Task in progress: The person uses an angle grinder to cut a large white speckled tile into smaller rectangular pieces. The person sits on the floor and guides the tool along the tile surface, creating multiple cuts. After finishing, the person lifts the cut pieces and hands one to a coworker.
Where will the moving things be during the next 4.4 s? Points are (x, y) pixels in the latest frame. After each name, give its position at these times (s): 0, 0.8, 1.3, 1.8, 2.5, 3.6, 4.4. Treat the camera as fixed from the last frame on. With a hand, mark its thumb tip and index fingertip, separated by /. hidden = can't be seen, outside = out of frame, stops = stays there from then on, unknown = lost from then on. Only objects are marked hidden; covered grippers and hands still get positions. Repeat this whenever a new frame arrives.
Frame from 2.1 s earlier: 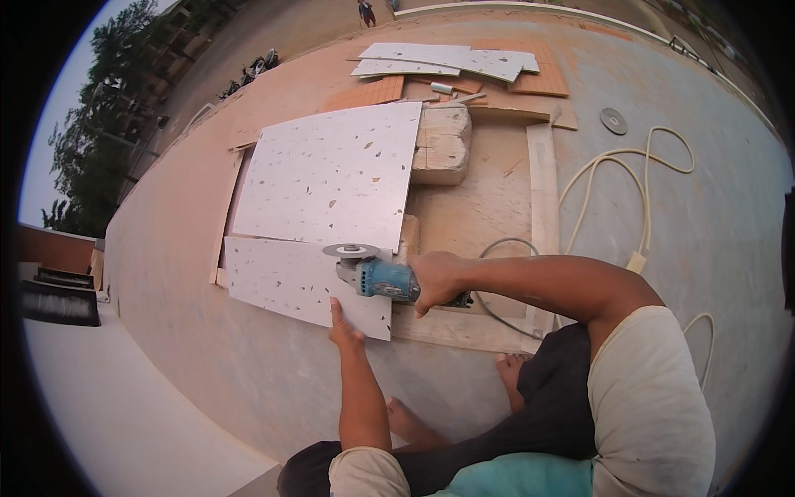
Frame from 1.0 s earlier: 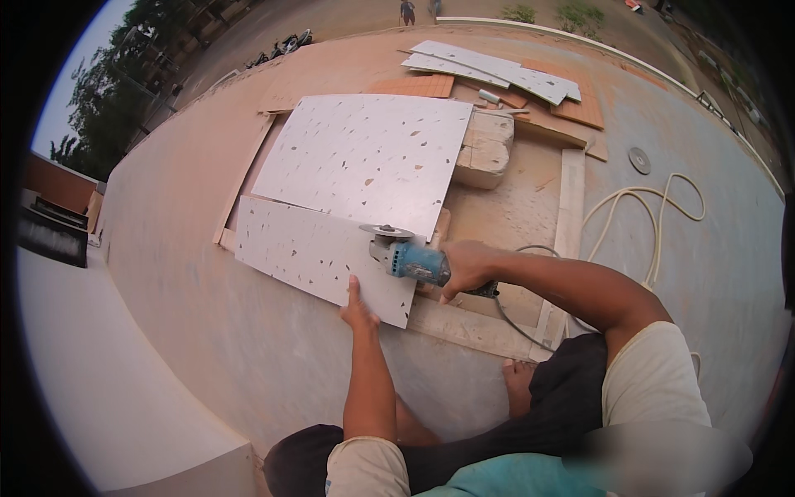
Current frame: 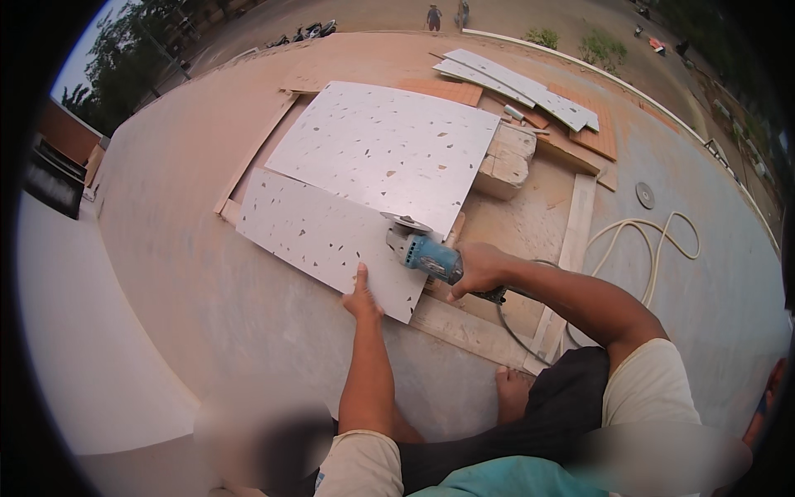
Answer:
blue angle grinder: (435, 258) (441, 260) (449, 262) (449, 264) (450, 265) (470, 257) (471, 216)
left hand: (363, 264)/(360, 270) (366, 264)/(361, 272) (365, 263)/(360, 269) (364, 263)/(361, 270) (363, 262)/(361, 272) (365, 260)/(355, 274) (439, 229)/(446, 230)
right hand: (453, 297)/(463, 263) (460, 299)/(471, 270) (467, 302)/(477, 270) (467, 305)/(478, 273) (467, 305)/(479, 273) (480, 302)/(494, 271) (467, 259)/(465, 240)

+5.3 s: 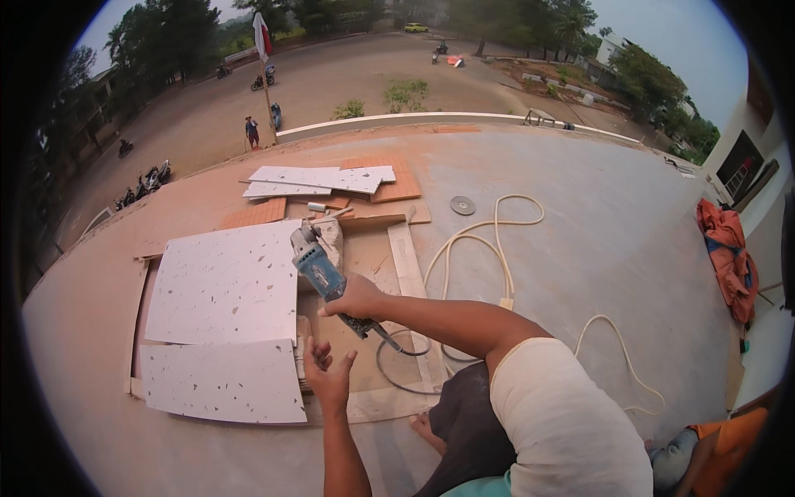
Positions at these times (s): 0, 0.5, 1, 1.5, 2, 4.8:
blue angle grinder: (323, 275) (382, 270) (386, 276) (382, 274) (380, 280) (378, 281)
left hand: (346, 352)/(310, 338) (236, 402)/(228, 418) (249, 405)/(253, 416) stops
right hand: (326, 314)/(340, 294) (385, 303)/(407, 284) (395, 307)/(414, 285) (390, 304)/(409, 282) (385, 310)/(406, 282) (500, 294)/(501, 264)

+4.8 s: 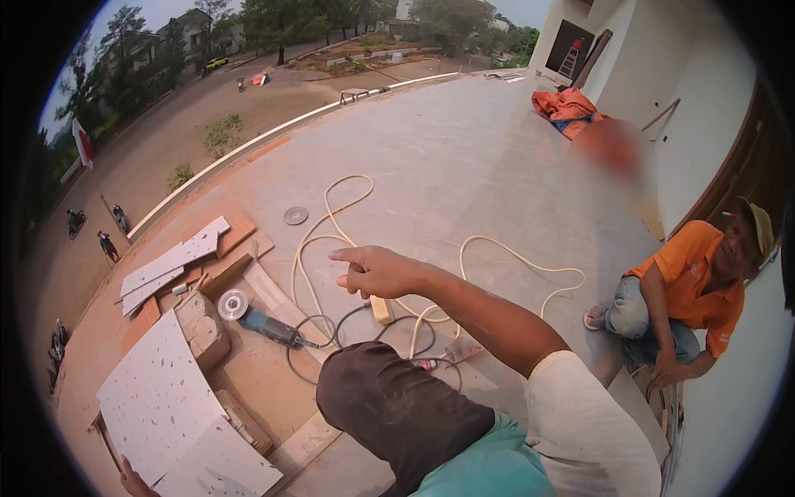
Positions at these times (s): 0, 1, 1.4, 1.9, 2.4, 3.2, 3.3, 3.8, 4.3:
narrow white speckled tile: hidden (220, 489) outside outside hidden hidden hidden hidden hidden
large white speckled tile: (159, 395) (159, 395) (159, 395) (159, 395) (159, 395) (159, 395) (159, 395) (179, 421) (118, 416)
right hand: (347, 284)/(341, 257) (255, 356)/(252, 323) (104, 309)/(109, 270) (568, 373)/(568, 341) (320, 356)/(344, 333) (165, 382)/(174, 366) (161, 366)/(166, 350) (144, 350)/(157, 333) (109, 374)/(120, 362)

